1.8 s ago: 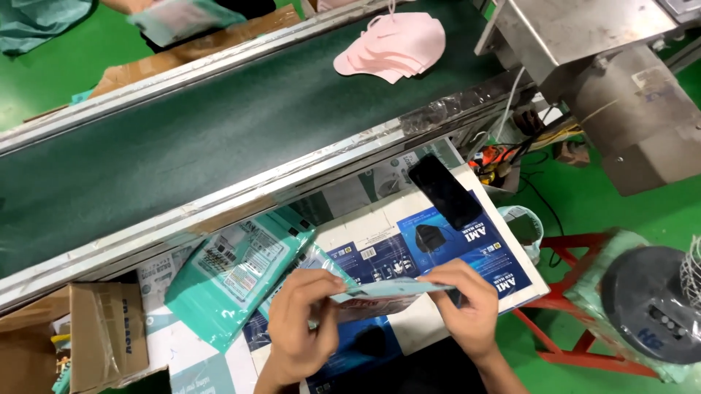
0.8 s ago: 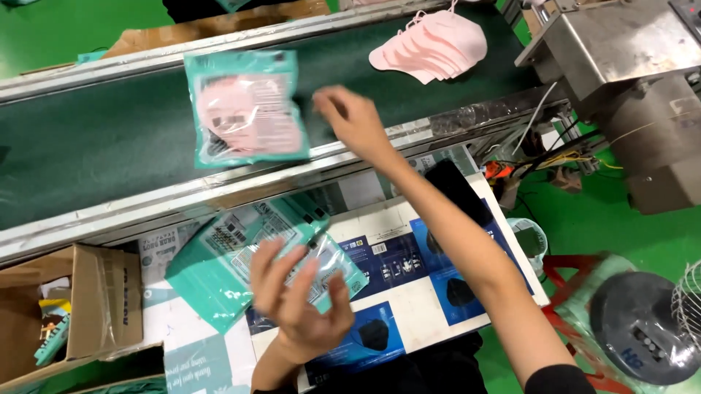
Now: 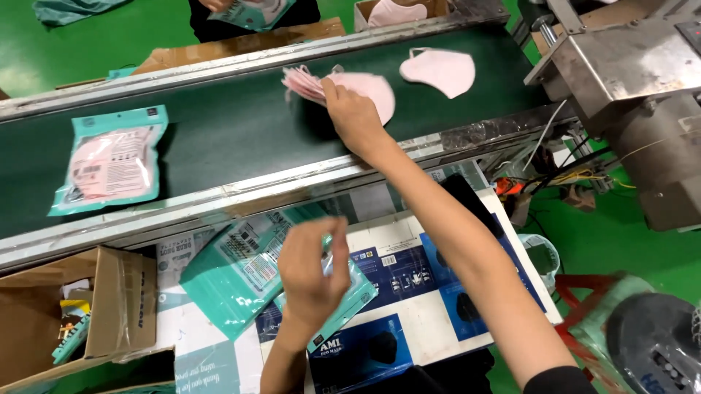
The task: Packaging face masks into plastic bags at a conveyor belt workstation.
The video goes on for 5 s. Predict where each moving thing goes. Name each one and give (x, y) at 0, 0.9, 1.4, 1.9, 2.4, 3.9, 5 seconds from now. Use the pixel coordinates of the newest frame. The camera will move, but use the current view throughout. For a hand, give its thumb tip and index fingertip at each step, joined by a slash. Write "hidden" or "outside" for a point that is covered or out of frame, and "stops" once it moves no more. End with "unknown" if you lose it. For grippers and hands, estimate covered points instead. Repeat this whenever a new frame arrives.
teal plastic mask bag: (342, 293) (342, 293) (342, 293) (342, 293) (335, 292) (390, 272) (458, 327)
stack of pink face masks: (348, 96) (406, 284) (415, 288) (414, 285) (414, 337) (406, 302) hidden
left hand: (345, 233)/(338, 221) (403, 291)/(398, 264) (424, 304)/(417, 267) (406, 322)/(398, 301) (333, 321)/(336, 300) (416, 307)/(414, 287) (428, 333)/(435, 321)
right hand: (337, 111)/(330, 87) (428, 289)/(478, 238) (420, 308)/(430, 266) (417, 306)/(418, 292) (433, 344)/(418, 317) (426, 308)/(424, 286) (458, 337)/(447, 317)

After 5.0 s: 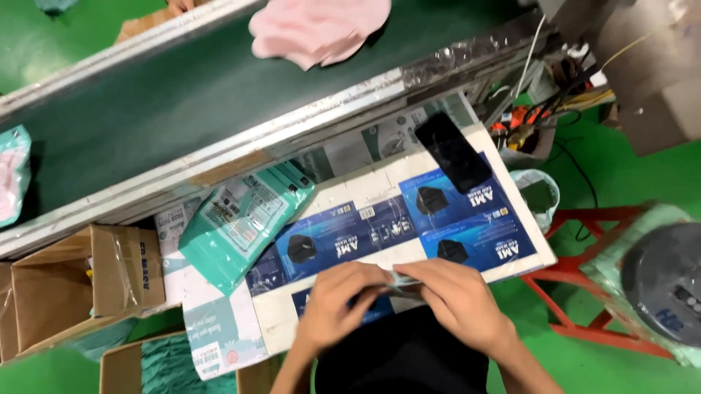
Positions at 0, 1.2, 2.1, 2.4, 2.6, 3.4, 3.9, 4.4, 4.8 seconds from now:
teal plastic mask bag: (396, 282) (391, 297) (407, 283) (394, 286) (371, 288) (84, 144) stops
stack of empty teal plastic bags: (245, 222) (245, 222) (245, 222) (245, 222) (245, 222) (248, 238) (260, 245) (300, 271) (346, 285)
left hand: (382, 288)/(385, 277) (394, 316)/(395, 303) (336, 297)/(330, 288) (301, 287)/(294, 272) (287, 280)/(276, 267) (276, 252)/(266, 235) (275, 304)/(258, 281) (277, 277)/(247, 268) (317, 277)/(291, 259)
right hand: (418, 293)/(404, 273) (431, 305)/(423, 286) (441, 278)/(438, 266) (432, 286)/(432, 284) (407, 286)/(407, 282) (313, 215)/(308, 202) (249, 271)/(249, 257) (296, 298)/(297, 292) (329, 312)/(329, 306)

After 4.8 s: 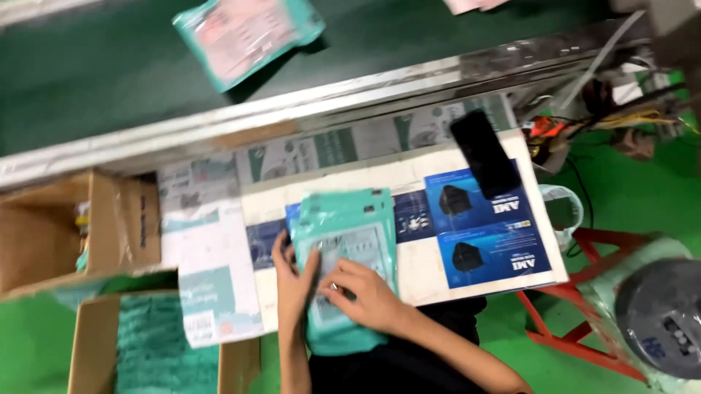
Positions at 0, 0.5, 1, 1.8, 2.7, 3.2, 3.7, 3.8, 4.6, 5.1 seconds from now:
stack of empty teal plastic bags: (345, 268) (254, 219) (331, 267) (315, 235) (292, 230) (288, 252) (273, 232) (268, 224) (283, 233) (283, 233)
stack of pink face masks: (476, 5) (476, 5) (476, 5) (476, 5) (476, 5) (476, 5) (476, 5) (476, 5) outside (376, 192)
left hand: (314, 256)/(287, 234) (234, 241)/(209, 223) (311, 261)/(321, 214) (327, 216)/(366, 182) (270, 240)/(236, 228) (271, 282)/(233, 265) (261, 237)/(225, 225) (255, 232)/(215, 218) (288, 6)/(243, 5) (367, 225)/(346, 185)
right hand: (327, 296)/(327, 289) (413, 326)/(410, 318) (552, 212)/(557, 198) (377, 250)/(390, 213) (312, 225)/(329, 196) (325, 258)/(334, 235) (305, 225)/(319, 182) (304, 221)/(313, 181) (312, 61)/(315, 21) (412, 202)/(410, 162)

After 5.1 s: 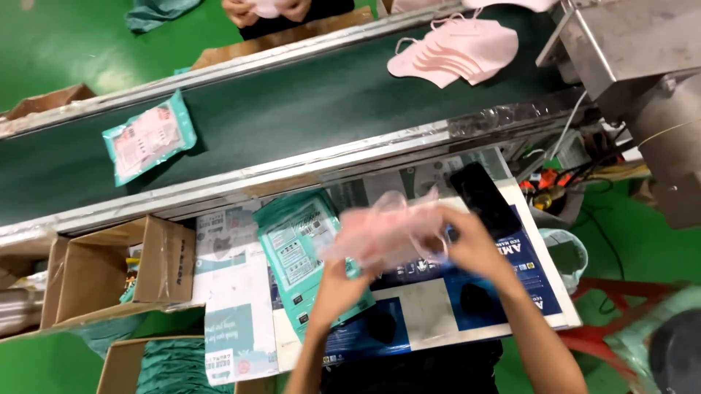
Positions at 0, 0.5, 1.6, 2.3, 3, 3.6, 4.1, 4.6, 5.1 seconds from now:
stack of pink face masks: (389, 232) (418, 263) (462, 270) (370, 344) (427, 302) (414, 297) (389, 278) hidden hidden
teal plastic mask bag: hidden hidden (314, 261) (311, 257) (358, 261) (375, 261) (391, 279) (421, 324) (414, 320)
left hand: (382, 263)/(364, 227) (429, 293)/(402, 242) (325, 287)/(321, 267) (306, 288)/(315, 270) (365, 310)/(372, 280) (408, 303)/(410, 283) (419, 321)/(422, 298) (413, 329)/(415, 317) (420, 326)/(422, 316)
right hand: (423, 243)/(419, 208) (436, 293)/(445, 247) (463, 286)/(476, 260) (392, 351)/(369, 327) (436, 318)/(439, 285) (424, 305)/(425, 284) (418, 308)/(417, 286) (445, 329)/(432, 310) (446, 325)/(437, 308)

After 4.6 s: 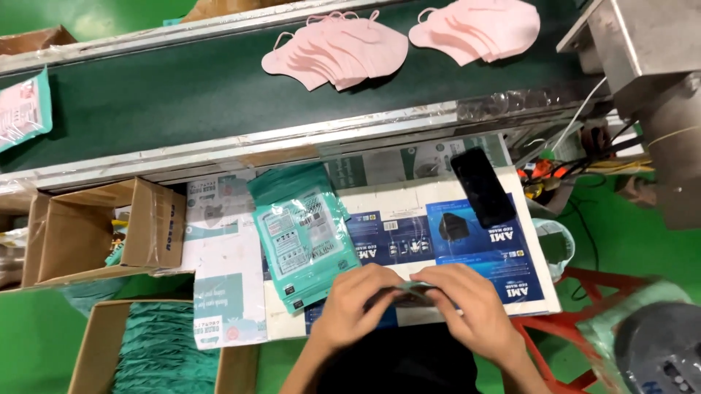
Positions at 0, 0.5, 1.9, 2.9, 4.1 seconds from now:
teal plastic mask bag: (407, 292) (377, 308) (323, 296) (367, 322) (376, 286)
left hand: (399, 296)/(403, 284) (407, 294)/(410, 284) (360, 296)/(356, 287) (391, 306)/(402, 289) (318, 301)/(314, 293)
right hand: (430, 298)/(420, 279) (432, 294)/(425, 277) (422, 282)/(417, 272) (436, 303)/(426, 288) (418, 251)/(417, 242)

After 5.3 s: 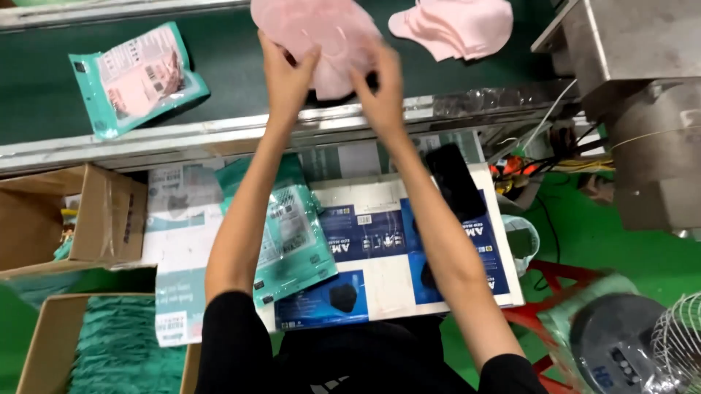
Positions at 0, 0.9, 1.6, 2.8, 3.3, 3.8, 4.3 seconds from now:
stack of pink face masks: (320, 42) (390, 240) (393, 257) (402, 274) (376, 271) (373, 258) hidden
teal plastic mask bag: hidden (279, 248) (275, 241) (345, 231) (342, 237) (378, 256) (417, 305)
left hand: (317, 67)/(282, 39) (377, 267)/(378, 242) (275, 297)/(286, 265) (372, 272)/(369, 246) (378, 296)/(384, 269) (389, 302)/(392, 285) (397, 311)/(405, 303)
right hand: (347, 86)/(358, 57) (403, 267)/(410, 237) (404, 278)/(408, 256) (401, 286)/(404, 268) (392, 280)/(400, 246) (390, 283)/(390, 261) (431, 309)/(428, 295)

